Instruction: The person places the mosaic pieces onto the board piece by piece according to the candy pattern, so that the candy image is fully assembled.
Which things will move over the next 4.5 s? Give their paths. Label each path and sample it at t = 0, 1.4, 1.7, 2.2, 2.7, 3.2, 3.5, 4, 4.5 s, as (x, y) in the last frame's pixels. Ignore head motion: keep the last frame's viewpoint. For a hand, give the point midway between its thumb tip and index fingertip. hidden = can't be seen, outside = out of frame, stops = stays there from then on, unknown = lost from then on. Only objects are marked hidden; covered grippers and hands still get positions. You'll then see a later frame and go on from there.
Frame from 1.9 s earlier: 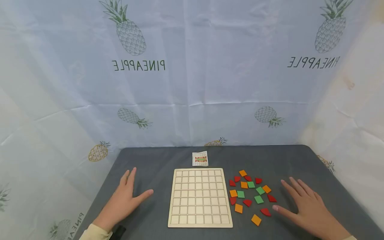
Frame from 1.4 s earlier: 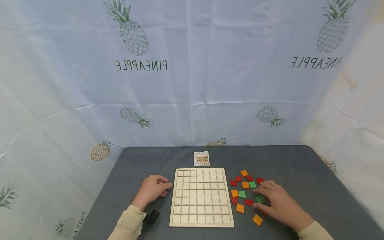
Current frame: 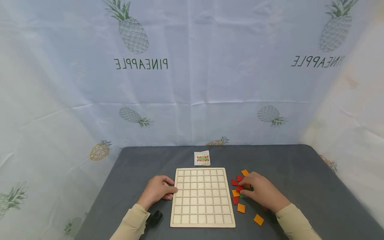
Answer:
red quarter-circle tile: (240, 189) (223, 185) stops
right hand: (241, 194) (223, 189) (224, 189) (223, 189) (224, 188) (249, 189) (268, 193) (270, 193) (272, 192)

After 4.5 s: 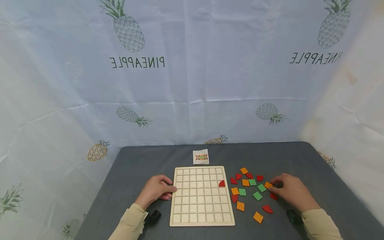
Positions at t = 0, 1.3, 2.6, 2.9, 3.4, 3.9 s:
orange square tile: (269, 185) (228, 185) (223, 190) stops
right hand: (271, 190) (230, 190) (224, 194) (224, 195) (228, 191) (253, 202)

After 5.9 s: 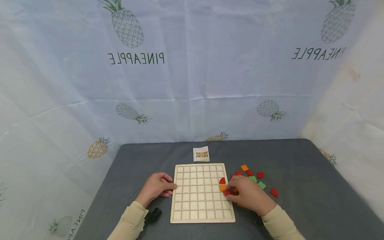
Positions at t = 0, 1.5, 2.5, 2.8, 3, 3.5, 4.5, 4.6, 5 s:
red quarter-circle tile: (234, 178) (234, 178) (234, 178) (234, 178) (234, 178) (234, 177) (218, 175) (216, 177) (213, 180)
right hand: (227, 199) (226, 200) (228, 195) (237, 188) (242, 183) (237, 183) (218, 181) (215, 182) (214, 184)

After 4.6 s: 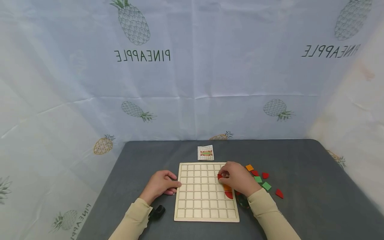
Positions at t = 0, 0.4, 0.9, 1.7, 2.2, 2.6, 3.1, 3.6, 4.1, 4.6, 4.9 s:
green square tile: (266, 186) (266, 186) (266, 186) (266, 186) (267, 185) (268, 185) (251, 182) (223, 186) (220, 187) stops
right hand: (220, 182) (218, 183) (220, 183) (267, 188) (269, 189) (271, 189) (253, 187) (225, 190) (222, 191) (222, 191) (226, 189)

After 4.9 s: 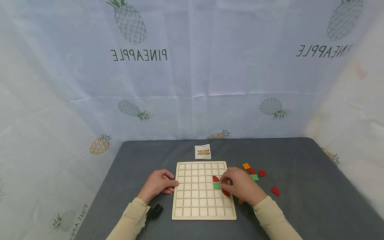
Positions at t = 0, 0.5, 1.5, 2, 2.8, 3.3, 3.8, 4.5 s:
red quarter-circle tile: (236, 193) (236, 193) (236, 193) (233, 191) (217, 192) stops
right hand: (222, 187) (248, 196) (236, 200) (232, 198) (216, 198) (218, 196) (219, 196) (254, 191)

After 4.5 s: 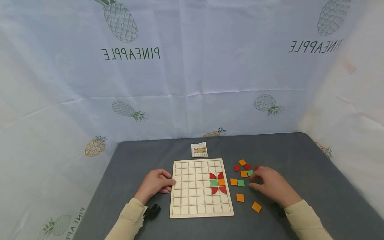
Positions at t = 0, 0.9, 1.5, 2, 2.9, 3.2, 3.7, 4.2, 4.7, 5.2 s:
green square tile: hidden (245, 179) (208, 180) (206, 182) stops
green square tile: (250, 173) (250, 173) (250, 173) (250, 173) (250, 173) (250, 173) (250, 173) (250, 173) (250, 174) (241, 173)
right hand: (250, 187) (247, 184) (211, 184) (208, 186) (211, 183) (232, 177) (252, 178) (254, 177) (254, 179) (244, 179)

